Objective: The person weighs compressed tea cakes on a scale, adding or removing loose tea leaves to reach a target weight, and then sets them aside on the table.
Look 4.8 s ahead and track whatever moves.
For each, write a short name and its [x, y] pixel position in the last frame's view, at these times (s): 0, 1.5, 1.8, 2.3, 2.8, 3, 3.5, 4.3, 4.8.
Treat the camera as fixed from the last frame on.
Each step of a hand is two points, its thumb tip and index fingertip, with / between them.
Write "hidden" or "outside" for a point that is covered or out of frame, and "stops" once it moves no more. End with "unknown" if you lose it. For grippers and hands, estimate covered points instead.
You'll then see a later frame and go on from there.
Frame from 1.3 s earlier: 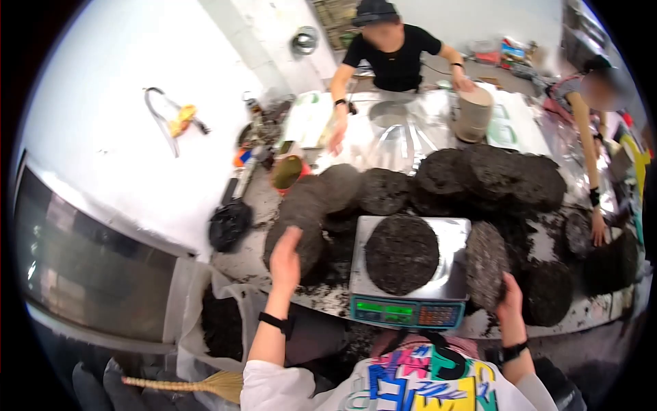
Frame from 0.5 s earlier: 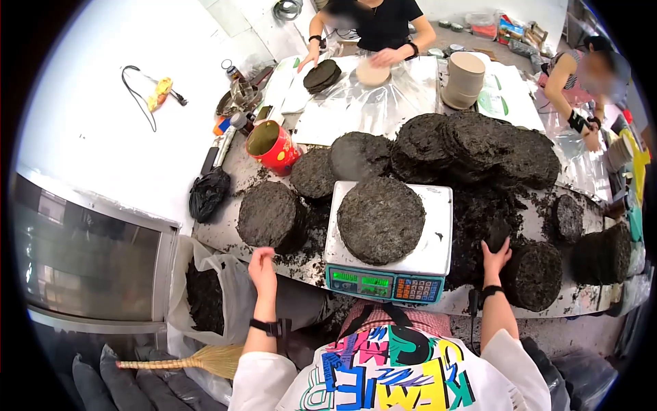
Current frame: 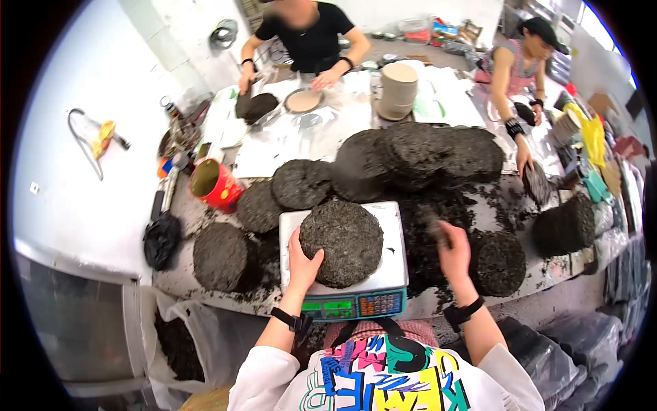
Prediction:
round dark tea cake: [341, 242] [521, 177] [518, 191] stops
round dark tea cake: [221, 257] [221, 257] [222, 257] [214, 253] [265, 239] [344, 247] [343, 249] [345, 247] [372, 230]
left hand: [321, 251]/[299, 229] [211, 266]/[195, 261] [212, 265]/[197, 277] [191, 270]/[191, 269] [240, 255]/[234, 247] [296, 250]/[301, 240] [243, 313]/[250, 304] [288, 261]/[293, 251] [327, 224]/[329, 216]
right hand: [437, 241]/[439, 224] [526, 174]/[521, 173] [525, 241]/[536, 233] [520, 264]/[529, 261] [454, 261]/[461, 248] [374, 292]/[368, 275] [454, 199]/[467, 190] [430, 227]/[422, 210] [399, 234]/[408, 225]

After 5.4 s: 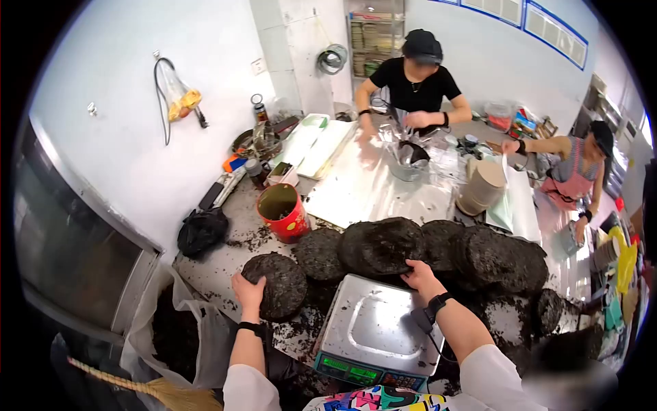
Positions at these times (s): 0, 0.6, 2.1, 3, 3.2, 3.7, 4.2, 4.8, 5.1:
round dark tea cake: [273, 285] [278, 290] [302, 275] [277, 293] stops
round dark tea cake: [511, 371] [511, 371] [511, 371] [399, 319] [402, 321] [412, 324] [422, 326] [500, 325] [560, 285]
left hand: [267, 280]/[247, 272] [262, 297]/[240, 288] [270, 308]/[269, 297] [374, 328]/[360, 306] [359, 337]/[346, 318] [386, 333]/[373, 310] [363, 327]/[355, 305] [496, 325]/[499, 290] [375, 277]/[370, 260]
right hand: [407, 260]/[406, 258] [463, 364]/[473, 346] [444, 340]/[450, 329] [468, 329]/[481, 307] [458, 325]/[464, 308] [445, 327]/[447, 322] [467, 336]/[475, 321] [510, 349]/[508, 340] [554, 303]/[551, 301]

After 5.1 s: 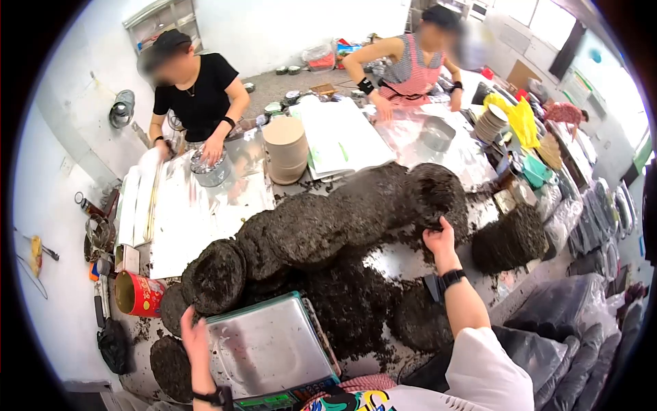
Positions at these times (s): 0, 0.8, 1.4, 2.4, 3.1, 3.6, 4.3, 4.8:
round dark tea cake: [170, 367] [175, 369] [166, 386] [257, 351] [238, 356] hidden hidden hidden
round dark tea cake: [436, 197] [420, 202] hidden hidden hidden hidden hidden hidden
round dark tea cake: [421, 316] [421, 316] [420, 310] [420, 310] [273, 361] [260, 354] [258, 357] [162, 310]
broken flat piece of tea cake: hidden hidden hidden [352, 283] [352, 283] [354, 276] [357, 301] [365, 300]
left hand: [202, 325]/[190, 312] [170, 377]/[161, 389] [181, 390]/[174, 398] [234, 370]/[216, 362] [213, 368]/[224, 354] outside/[202, 410] [241, 364]/[219, 350] [159, 326]/[156, 319]
right hand: [441, 218]/[437, 218] [458, 277]/[462, 265] [436, 316]/[451, 315] [435, 315]/[458, 303] [304, 405]/[291, 397] [351, 302]/[348, 280] [355, 331]/[370, 307] [267, 360]/[263, 339]

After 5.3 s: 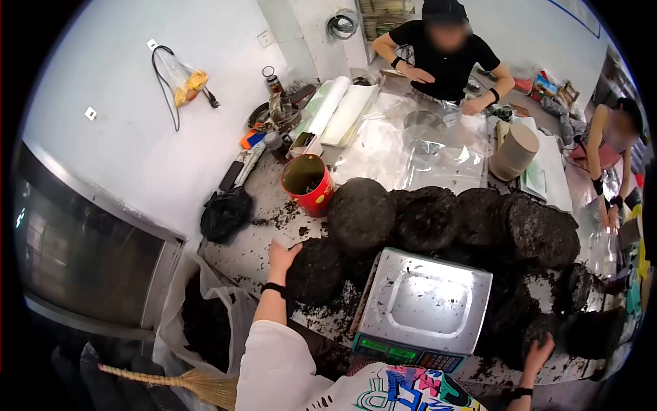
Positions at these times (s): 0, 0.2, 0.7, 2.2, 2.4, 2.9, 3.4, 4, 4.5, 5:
round dark tea cake: [313, 271] [317, 280] [316, 275] [474, 331] [460, 319] hidden hidden hidden hidden hidden
round dark tea cake: [538, 334] [539, 340] [533, 343] [531, 349] [503, 328] [475, 325] [475, 325] [475, 325] [475, 325] [459, 313]
broken flat piece of tea cake: [511, 308] [511, 308] [511, 308] hidden hidden [504, 318] [522, 321] [504, 351] [496, 341] [489, 320]
left hand: [303, 249]/[288, 242] [306, 284]/[284, 273] [296, 288]/[297, 279] [454, 325]/[467, 315] [459, 340]/[458, 340] [349, 341]/[354, 343] [409, 342]/[416, 343] [525, 345]/[529, 342] [353, 344]/[350, 340] [441, 320]/[425, 299]
right hand: [537, 343]/[548, 337] [538, 352]/[541, 358] [534, 357]/[543, 359] [537, 366]/[542, 363] [518, 345]/[521, 334] [506, 318]/[525, 309] [528, 322]/[537, 315] [519, 364]/[525, 350] [515, 351]/[518, 339] [501, 330]/[501, 314]

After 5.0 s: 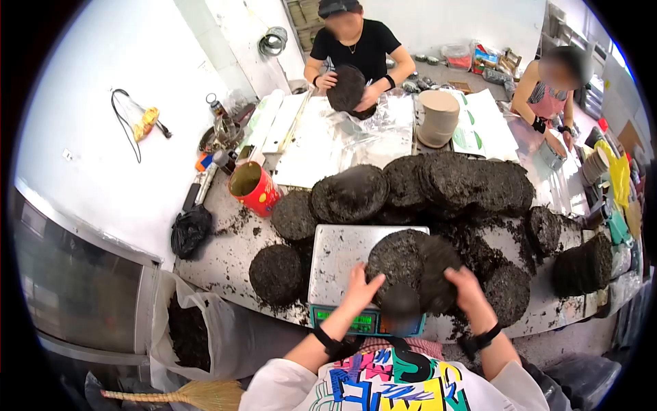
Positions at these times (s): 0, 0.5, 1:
round dark tea cake: [400, 269] [282, 184] [294, 198]
left hand: [380, 276]/[361, 261] [270, 199]/[276, 197] [270, 219]/[263, 220]
right hand: [443, 273]/[442, 260] [463, 278]/[471, 274] [497, 259]/[497, 260]

